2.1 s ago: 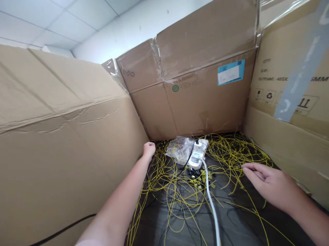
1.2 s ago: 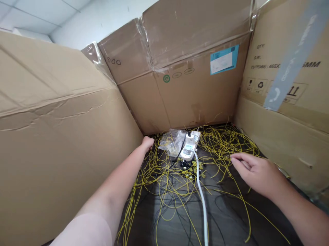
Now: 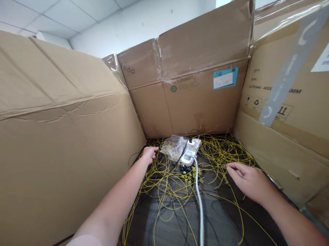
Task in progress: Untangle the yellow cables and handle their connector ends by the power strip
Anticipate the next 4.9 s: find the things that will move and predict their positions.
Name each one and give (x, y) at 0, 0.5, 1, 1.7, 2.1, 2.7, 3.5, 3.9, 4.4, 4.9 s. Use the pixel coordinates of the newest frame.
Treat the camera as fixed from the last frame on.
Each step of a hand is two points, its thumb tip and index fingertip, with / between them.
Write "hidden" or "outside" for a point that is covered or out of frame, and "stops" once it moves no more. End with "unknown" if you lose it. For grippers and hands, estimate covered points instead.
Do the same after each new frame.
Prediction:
yellow cable with connector: hidden (156, 156) (165, 157) (208, 175) (215, 189) (209, 187) (185, 167) (186, 168) (191, 171) (195, 175)
left hand: (159, 148)/(156, 149) (159, 147)/(157, 148) (160, 145)/(160, 145) (205, 176)/(208, 174) (214, 191)/(215, 187) (207, 190)/(210, 187) (181, 162)/(183, 162) (181, 163)/(184, 162) (189, 172)/(193, 175) (193, 176)/(196, 172)
right hand: (227, 169)/(227, 169) (228, 169)/(227, 169) (228, 169)/(227, 169) (222, 184)/(215, 165) (219, 194)/(211, 187) (208, 192)/(218, 201) (190, 172)/(193, 172) (187, 169)/(193, 168) (193, 173)/(190, 172) (198, 177)/(201, 186)

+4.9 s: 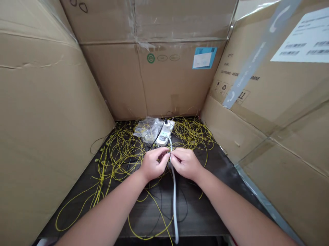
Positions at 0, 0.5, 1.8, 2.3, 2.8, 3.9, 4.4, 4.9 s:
yellow cable with connector: (170, 154) (171, 154) (170, 151) (171, 151) (180, 147) (182, 144) (168, 157) (180, 146)
left hand: (168, 156)/(171, 152) (167, 155)/(170, 153) (170, 157)/(171, 150) (169, 156)/(174, 151) (166, 152)/(169, 149) (163, 150)/(166, 148) (169, 159)/(173, 157) (167, 154)/(169, 153)
right hand: (173, 156)/(175, 164) (177, 152)/(178, 161) (174, 149)/(170, 154) (171, 151)/(174, 158) (209, 130)/(206, 137) (202, 133)/(201, 136) (168, 159)/(166, 152) (186, 143)/(186, 146)

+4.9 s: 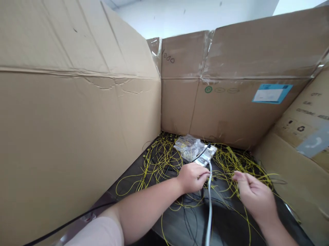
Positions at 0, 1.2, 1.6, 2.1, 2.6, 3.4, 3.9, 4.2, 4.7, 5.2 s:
yellow cable with connector: (226, 174) (243, 173) hidden hidden hidden hidden hidden hidden hidden hidden
left hand: (209, 175)/(211, 176) (206, 175)/(206, 173) (205, 176)/(206, 174) (189, 139)/(190, 137) (171, 136)/(171, 138) (166, 137)/(166, 137) (172, 137)/(172, 137) (171, 138)/(171, 139) (171, 139)/(169, 143) (162, 135)/(162, 133)
right hand: (235, 174)/(233, 177) (245, 169)/(254, 176) (256, 180)/(275, 198) (268, 174)/(269, 180) (256, 173)/(255, 179) (248, 173)/(248, 179) (243, 174)/(244, 179) (242, 174)/(244, 178) (241, 174)/(242, 180) (240, 175)/(239, 180)

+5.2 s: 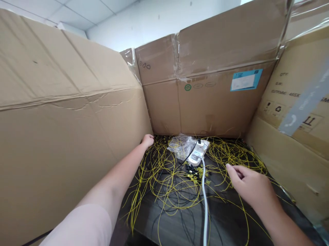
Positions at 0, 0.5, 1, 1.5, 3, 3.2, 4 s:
yellow cable with connector: hidden hidden hidden (158, 153) (205, 176) (202, 177) (194, 167)
left hand: (154, 140)/(154, 138) (158, 143)/(159, 143) (159, 145)/(158, 143) (160, 138)/(159, 139) (204, 181)/(208, 180) (202, 181)/(204, 183) (191, 167)/(192, 172)
right hand: (228, 167)/(229, 172) (224, 169)/(226, 174) (224, 169)/(227, 173) (226, 171)/(229, 175) (208, 173)/(207, 176) (205, 174)/(205, 178) (200, 171)/(196, 167)

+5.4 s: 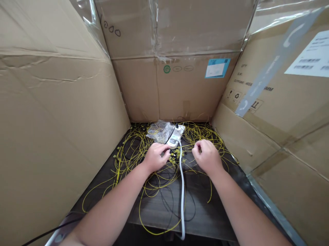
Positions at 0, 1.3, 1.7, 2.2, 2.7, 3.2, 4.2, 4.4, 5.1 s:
yellow cable with connector: (182, 148) (176, 152) (178, 154) (182, 152) (188, 147) (195, 139) (167, 146) (165, 146) (171, 129)
left hand: (169, 151)/(172, 150) (173, 156)/(179, 152) (175, 157)/(179, 154) (173, 155)/(177, 151) (169, 151)/(173, 147) (165, 147)/(169, 145) (166, 150)/(170, 146) (165, 148)/(167, 139) (157, 142)/(160, 140)
right hand: (197, 146)/(196, 148) (178, 160)/(174, 160) (180, 161)/(179, 163) (190, 158)/(190, 160) (208, 148)/(208, 148) (232, 139)/(229, 139) (170, 149)/(168, 150) (170, 147)/(169, 149) (188, 122)/(185, 124)

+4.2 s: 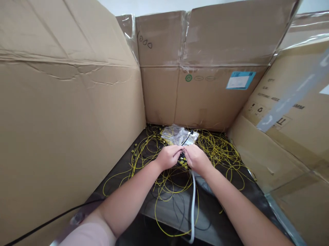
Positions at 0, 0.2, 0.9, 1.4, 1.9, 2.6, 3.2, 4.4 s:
yellow cable with connector: (182, 150) (180, 149) (188, 134) (186, 135) (194, 136) (189, 140) (185, 142) (193, 150)
left hand: (181, 153)/(186, 150) (180, 151)/(183, 143) (172, 144)/(175, 143) (171, 144)/(169, 140) (169, 140)/(169, 141) (157, 135)/(156, 137) (153, 134)/(152, 137) (170, 148)/(171, 151)
right hand: (185, 153)/(183, 153) (185, 151)/(184, 153) (208, 130)/(204, 131) (210, 131)/(206, 133) (228, 133)/(221, 136) unknown

